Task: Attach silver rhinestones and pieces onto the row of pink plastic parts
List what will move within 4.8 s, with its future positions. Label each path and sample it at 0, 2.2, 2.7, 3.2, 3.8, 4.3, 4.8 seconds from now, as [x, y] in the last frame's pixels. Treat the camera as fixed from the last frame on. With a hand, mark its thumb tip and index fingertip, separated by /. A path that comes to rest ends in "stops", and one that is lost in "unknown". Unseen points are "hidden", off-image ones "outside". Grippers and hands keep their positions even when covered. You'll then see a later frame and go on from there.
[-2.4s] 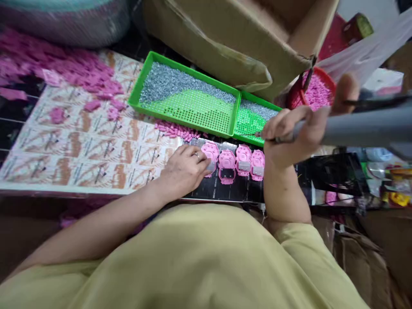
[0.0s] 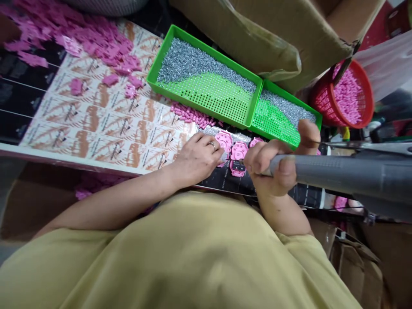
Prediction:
gray electric screwdriver: [348, 173] outside [411, 82] [350, 171] [330, 174] [388, 114] outside
left hand: [223, 159]/[221, 152] [224, 163]/[223, 157] [221, 168]/[223, 150] stops
right hand: [278, 169]/[357, 146] [332, 90]/[348, 73] [310, 90]/[323, 80] [326, 152]/[306, 140] [256, 167]/[281, 130] unknown

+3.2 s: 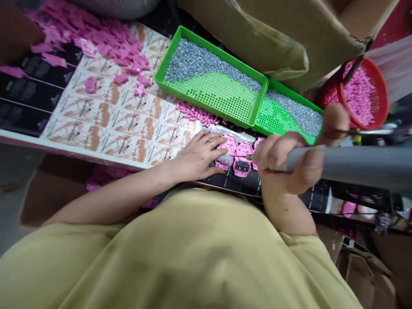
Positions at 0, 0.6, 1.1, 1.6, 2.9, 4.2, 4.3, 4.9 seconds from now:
gray electric screwdriver: [354, 167] [341, 167] [393, 116] outside outside hidden hidden outside
right hand: [329, 147]/[309, 135] [257, 163]/[283, 125] unknown

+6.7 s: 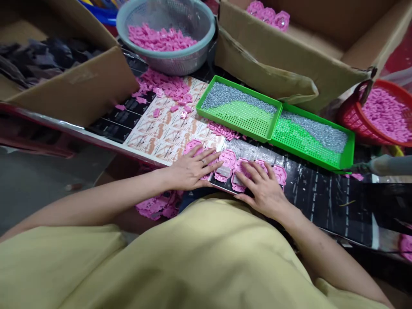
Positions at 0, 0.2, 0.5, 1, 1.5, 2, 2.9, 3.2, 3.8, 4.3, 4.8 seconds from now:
pink plastic shell with black plate: [277, 178] [273, 188] stops
left hand: [212, 183]/[223, 162] [212, 184]/[222, 163] [215, 187]/[223, 165] [212, 185]/[217, 164] [211, 184]/[218, 163] [212, 185]/[218, 164] [212, 183]/[217, 163] [210, 182]/[217, 164] [209, 180]/[213, 166] [209, 180]/[214, 166] [214, 184]/[219, 167]
right hand: [239, 194]/[239, 172] [237, 166]/[235, 155] [223, 136]/[223, 140] [207, 139]/[205, 137] [192, 139]/[196, 140] [191, 142]/[196, 141] [212, 127]/[212, 132] [210, 125]/[210, 131] [206, 145]/[210, 146] [207, 147]/[212, 140] [212, 132]/[212, 132]

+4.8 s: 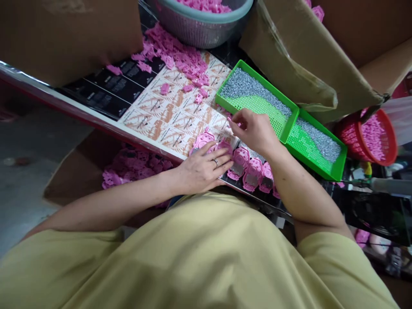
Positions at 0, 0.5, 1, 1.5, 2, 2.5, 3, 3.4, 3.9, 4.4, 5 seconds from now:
left hand: [227, 181]/[233, 164] [235, 178]/[241, 168] [234, 176]/[241, 169] [236, 181]/[242, 169] [249, 188]/[257, 176] [249, 188]/[256, 176] [250, 190]/[257, 176] [266, 192]/[276, 182] [266, 190]/[272, 185] [265, 190]/[271, 186] [274, 197]/[285, 189]
right hand: [231, 126]/[229, 125] [239, 143]/[241, 147] [236, 146]/[241, 139] [234, 126]/[231, 128] [254, 154]/[254, 154] [250, 155]/[255, 147] [248, 136]/[245, 138] [275, 154]/[271, 147] [266, 159]/[266, 160] [263, 140]/[258, 139] [267, 140]/[260, 141]

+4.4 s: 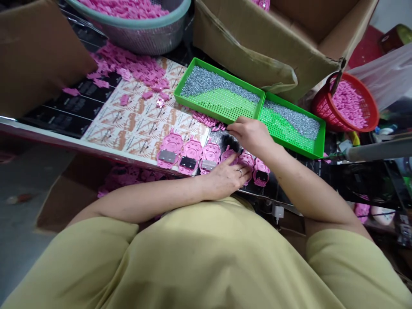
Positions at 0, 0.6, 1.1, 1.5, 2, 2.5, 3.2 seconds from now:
left hand: [244, 181]/[251, 176] [255, 187]/[265, 176] [255, 182]/[263, 176] [257, 189]/[266, 177] [255, 183]/[265, 179] [263, 191]/[270, 179] [109, 108]/[98, 94]
right hand: [232, 131]/[229, 132] [236, 131]/[232, 134] [234, 132]/[229, 135] [265, 152]/[263, 155] [257, 155]/[259, 153] [269, 148]/[270, 145] [157, 96]/[155, 91]

